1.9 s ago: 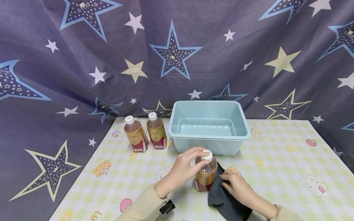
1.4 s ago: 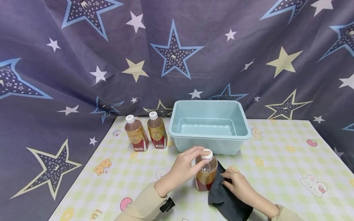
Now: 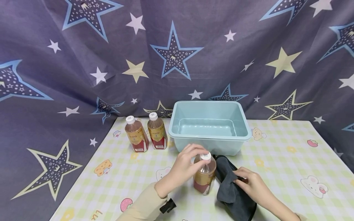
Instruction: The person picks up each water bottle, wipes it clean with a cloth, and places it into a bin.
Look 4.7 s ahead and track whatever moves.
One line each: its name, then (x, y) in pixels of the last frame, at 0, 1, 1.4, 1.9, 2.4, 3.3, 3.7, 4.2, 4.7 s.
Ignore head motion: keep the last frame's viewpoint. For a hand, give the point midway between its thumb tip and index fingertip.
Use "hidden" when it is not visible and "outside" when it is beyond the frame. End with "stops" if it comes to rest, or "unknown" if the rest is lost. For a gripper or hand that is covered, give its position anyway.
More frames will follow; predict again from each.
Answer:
dark gray cloth: (233, 192) (233, 193) (233, 191) (231, 184) (227, 181) (226, 193) (226, 198) (226, 196) (227, 180)
right hand: (225, 176) (224, 177) (224, 175) (224, 169) (220, 167) (217, 175) (215, 180) (216, 178) (219, 167)

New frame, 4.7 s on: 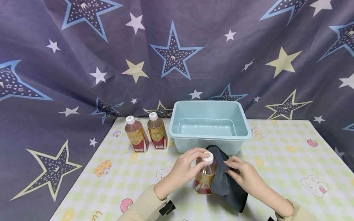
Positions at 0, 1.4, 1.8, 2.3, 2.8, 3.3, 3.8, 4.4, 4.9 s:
dark gray cloth: (227, 180) (227, 198) (228, 198) (228, 184) (228, 182) (228, 188) (227, 198) (229, 199) (234, 200)
right hand: (220, 167) (216, 179) (216, 178) (219, 169) (219, 167) (218, 173) (217, 178) (218, 180) (224, 184)

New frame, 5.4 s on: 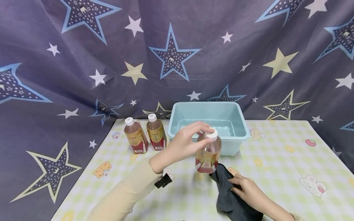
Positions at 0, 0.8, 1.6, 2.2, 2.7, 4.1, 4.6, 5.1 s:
tea bottle with white cap: (208, 153) (221, 110) (228, 115) (228, 123) (229, 128) stops
left hand: (209, 136) (220, 88) (229, 96) (228, 107) (228, 115) (227, 119) (220, 119) (204, 122)

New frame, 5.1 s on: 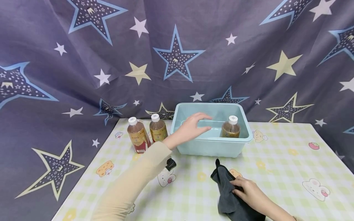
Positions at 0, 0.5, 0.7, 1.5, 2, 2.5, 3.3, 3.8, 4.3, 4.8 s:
tea bottle with white cap: (159, 131) (159, 131) (159, 131) (159, 131) (161, 133) (161, 134) (161, 141) (170, 149) (183, 158) (196, 164)
left hand: (207, 122) (184, 121) (177, 120) (157, 116) (155, 116) (154, 118) (154, 124) (161, 134) (176, 143) (191, 150)
right hand: (224, 186) (224, 186) (224, 186) (224, 186) (225, 186) (225, 186) (226, 183) (227, 180) stops

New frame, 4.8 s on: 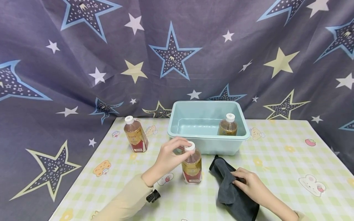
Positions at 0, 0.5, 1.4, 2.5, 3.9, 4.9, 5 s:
tea bottle with white cap: (191, 165) (202, 169) (205, 172) stops
dark gray cloth: (233, 192) (233, 191) (232, 185) (223, 177) (224, 194) (224, 186) (225, 189)
left hand: (188, 149) (198, 156) (202, 158) stops
right hand: (225, 177) (225, 176) (224, 171) (217, 163) (215, 175) stops

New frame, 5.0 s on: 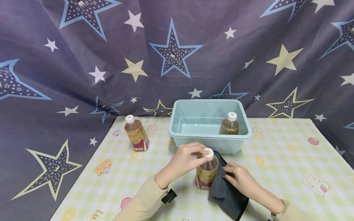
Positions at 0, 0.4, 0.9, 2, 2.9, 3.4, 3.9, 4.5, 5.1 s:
dark gray cloth: (227, 188) (226, 195) (226, 188) (226, 187) (229, 190) (235, 188) stops
right hand: (217, 172) (216, 178) (217, 172) (217, 172) (220, 173) (228, 174) stops

